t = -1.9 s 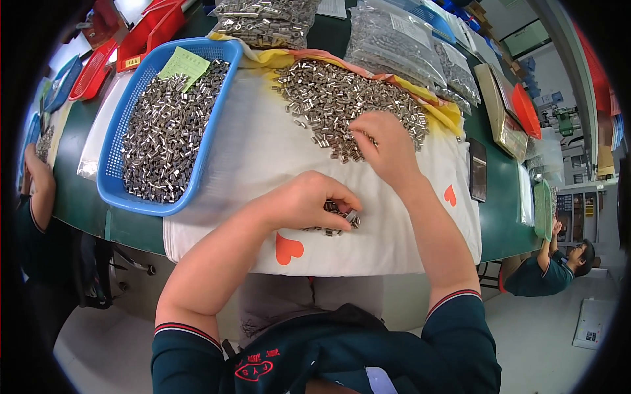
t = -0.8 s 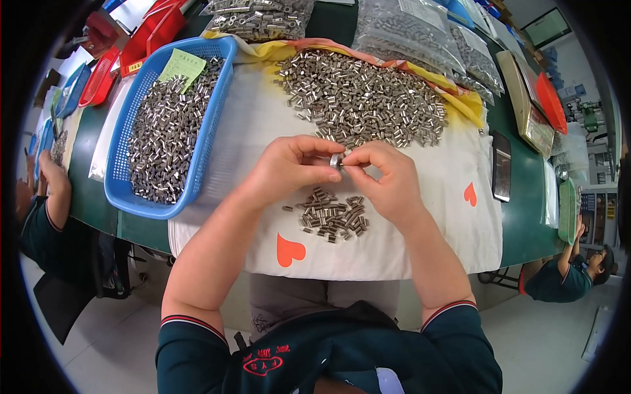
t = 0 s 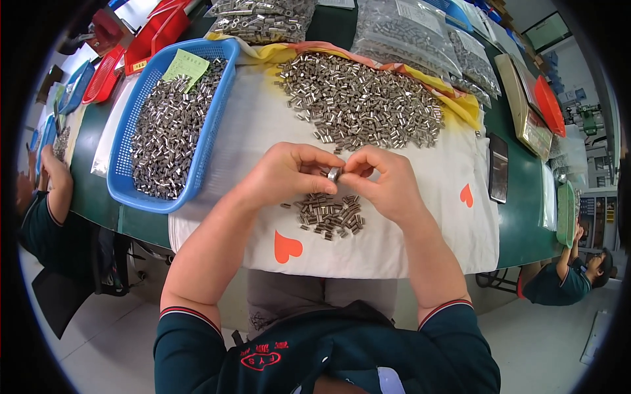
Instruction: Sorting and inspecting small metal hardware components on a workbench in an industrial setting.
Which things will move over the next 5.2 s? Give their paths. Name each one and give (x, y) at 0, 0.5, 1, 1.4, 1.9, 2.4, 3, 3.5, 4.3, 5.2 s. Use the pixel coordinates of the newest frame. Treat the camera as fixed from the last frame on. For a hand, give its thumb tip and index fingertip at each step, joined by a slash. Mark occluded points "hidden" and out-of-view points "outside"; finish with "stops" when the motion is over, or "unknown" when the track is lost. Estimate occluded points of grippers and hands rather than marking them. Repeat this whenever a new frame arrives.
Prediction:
silver metal ring gauge: (333, 174) (342, 213) (333, 170) (334, 159) (335, 169) (318, 190) (313, 157) (335, 169) (338, 161) (344, 183)
small metal sleeve: hidden hidden (350, 149) (338, 161) hidden hidden hidden hidden hidden hidden
left hand: (334, 185)/(338, 162) (333, 231)/(345, 207) (331, 188)/(339, 165) (333, 173)/(337, 150) (336, 180)/(340, 158) (319, 205)/(326, 182) (311, 169)/(318, 143) (335, 181)/(339, 160) (336, 177)/(341, 154) (343, 196)/(347, 170)
right hand: (350, 174)/(353, 168) (343, 159)/(341, 155) (357, 155)/(355, 149) (346, 167)/(347, 163) (349, 169)/(351, 163) (334, 160)/(337, 158) (335, 167)/(335, 160) (347, 174)/(350, 165) (358, 165)/(358, 163) (368, 158)/(368, 150)

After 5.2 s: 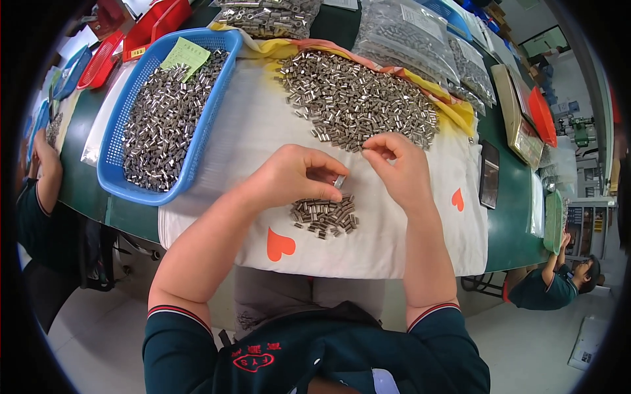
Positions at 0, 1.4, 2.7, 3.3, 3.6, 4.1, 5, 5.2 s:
silver metal ring gauge: (339, 182) (334, 170) (333, 160) (336, 173) (330, 155) (330, 157) (335, 173) (341, 197)
left hand: (338, 195)/(343, 170) (336, 183)/(340, 163) (333, 171)/(337, 151) (335, 193)/(341, 172) (330, 168)/(334, 148) (330, 169)/(331, 151) (335, 188)/(339, 166) (337, 210)/(345, 185)
right hand: (363, 158)/(364, 151) (350, 170)/(351, 161) (345, 169)/(347, 163) (351, 153)/(351, 147) (350, 158)/(350, 152) (344, 165)/(346, 163) (353, 163)/(354, 158) (350, 150)/(351, 147)

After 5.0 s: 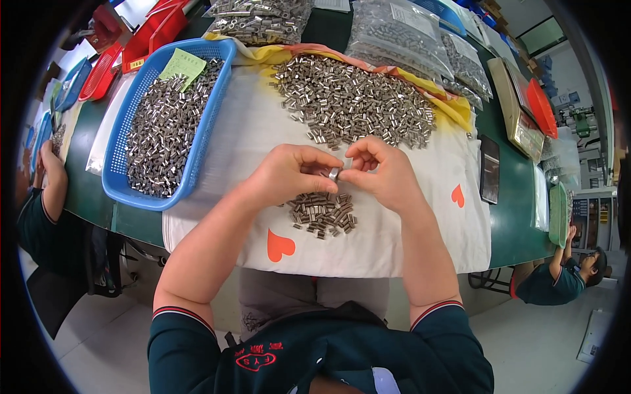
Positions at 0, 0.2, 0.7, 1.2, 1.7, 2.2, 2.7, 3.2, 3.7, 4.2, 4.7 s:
silver metal ring gauge: (333, 174) (340, 197) (329, 159) (331, 162) (339, 189) (328, 155) (328, 158) (337, 181) (329, 154) (327, 156) (335, 167)
left hand: (333, 189)/(338, 167) (337, 210)/(343, 186) (329, 170)/(334, 151) (331, 173)/(334, 154) (337, 205)/(342, 180) (327, 168)/(332, 149) (327, 169)/(329, 150) (336, 195)/(342, 171) (328, 164)/(332, 144) (329, 169)/(330, 149) (335, 180)/(338, 162)
right hand: (351, 164)/(352, 159) (347, 151)/(349, 148) (346, 162)/(348, 158) (342, 170)/(344, 161) (338, 152)/(336, 146) (349, 157)/(347, 152) (341, 166)/(342, 162) (347, 147)/(348, 141) (346, 159)/(347, 154) (341, 167)/(342, 157) (366, 156)/(367, 152)

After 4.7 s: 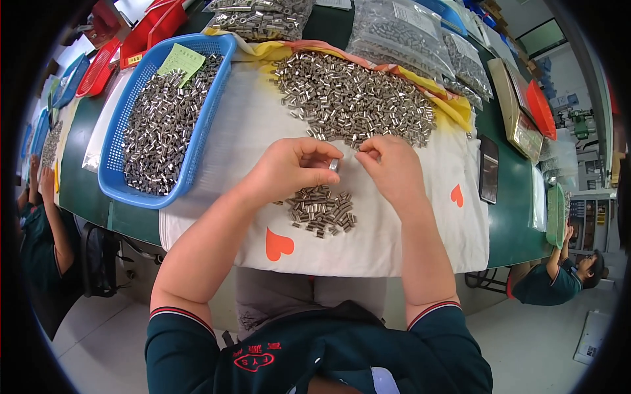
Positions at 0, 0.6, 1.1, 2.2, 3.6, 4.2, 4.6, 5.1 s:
silver metal ring gauge: (334, 165) (330, 157) (331, 163) (333, 159) (313, 153) (319, 165) (330, 179) (322, 158)
small metal sleeve: (357, 149) (337, 158) hidden hidden hidden hidden hidden hidden
left hand: (335, 178)/(337, 160) (329, 168)/(334, 148) (330, 178)/(335, 156) (332, 171)/(335, 151) (311, 165)/(317, 141) (318, 174)/(324, 153) (329, 193)/(334, 173) (319, 170)/(326, 149)
right hand: (365, 154)/(367, 151) (345, 164)/(343, 157) (343, 169)/(348, 162) (343, 166)/(344, 158) (332, 164)/(332, 159) (335, 172)/(339, 162) (379, 147)/(378, 142) (360, 154)/(360, 154)

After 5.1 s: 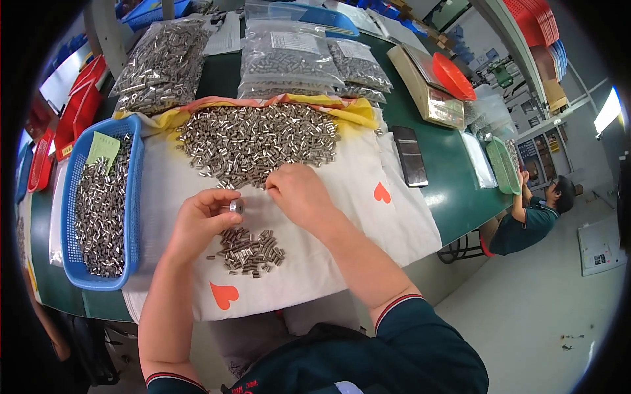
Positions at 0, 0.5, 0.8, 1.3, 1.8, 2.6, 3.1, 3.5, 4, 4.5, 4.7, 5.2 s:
silver metal ring gauge: (237, 206) (236, 207) (235, 207) (251, 219) (248, 211) (246, 203) (255, 214) (245, 199) (242, 201) (262, 223) (263, 226) (243, 197)
left hand: (237, 218)/(238, 196) (236, 219)/(237, 195) (237, 219)/(237, 196) (252, 230)/(251, 208) (252, 225)/(253, 204) (247, 215)/(245, 195) (259, 230)/(257, 208) (247, 211)/(246, 191) (244, 212)/(243, 192) (262, 235)/(260, 211) (262, 242)/(262, 216) (243, 209)/(244, 190)
right hand: (273, 189)/(273, 189) (251, 210)/(248, 205) (248, 210)/(249, 206) (273, 187)/(275, 178) (273, 188)/(273, 185) (256, 207)/(254, 200) (263, 187)/(265, 184) (260, 199)/(260, 195) (254, 207)/(253, 201) (261, 189)/(260, 181) (257, 189)/(255, 183) (264, 197)/(256, 193)

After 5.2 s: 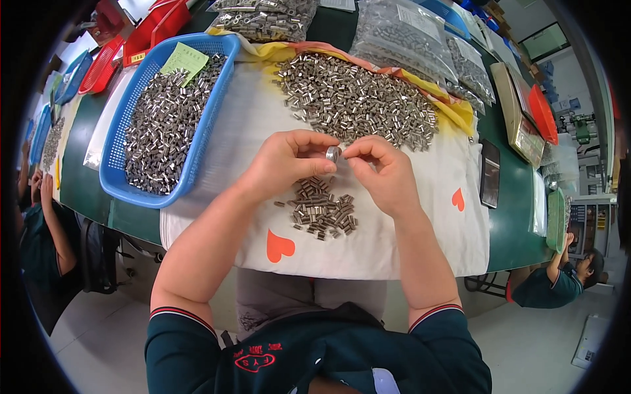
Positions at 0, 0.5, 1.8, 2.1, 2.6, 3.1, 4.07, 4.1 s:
silver metal ring gauge: (333, 154) (333, 158) (333, 155) (334, 159) (337, 174) (337, 157) stops
left hand: (331, 166)/(335, 147) (333, 169)/(335, 149) (333, 169)/(338, 149) (334, 170)/(337, 150) (338, 184)/(342, 164) (335, 171)/(338, 151) stops
right hand: (354, 162)/(348, 154) (345, 165)/(347, 159) (354, 157)/(354, 154) (347, 166)/(347, 162) (361, 160)/(364, 155) (354, 163)/(355, 160) (345, 171)/(350, 164) (346, 171)/(351, 164)

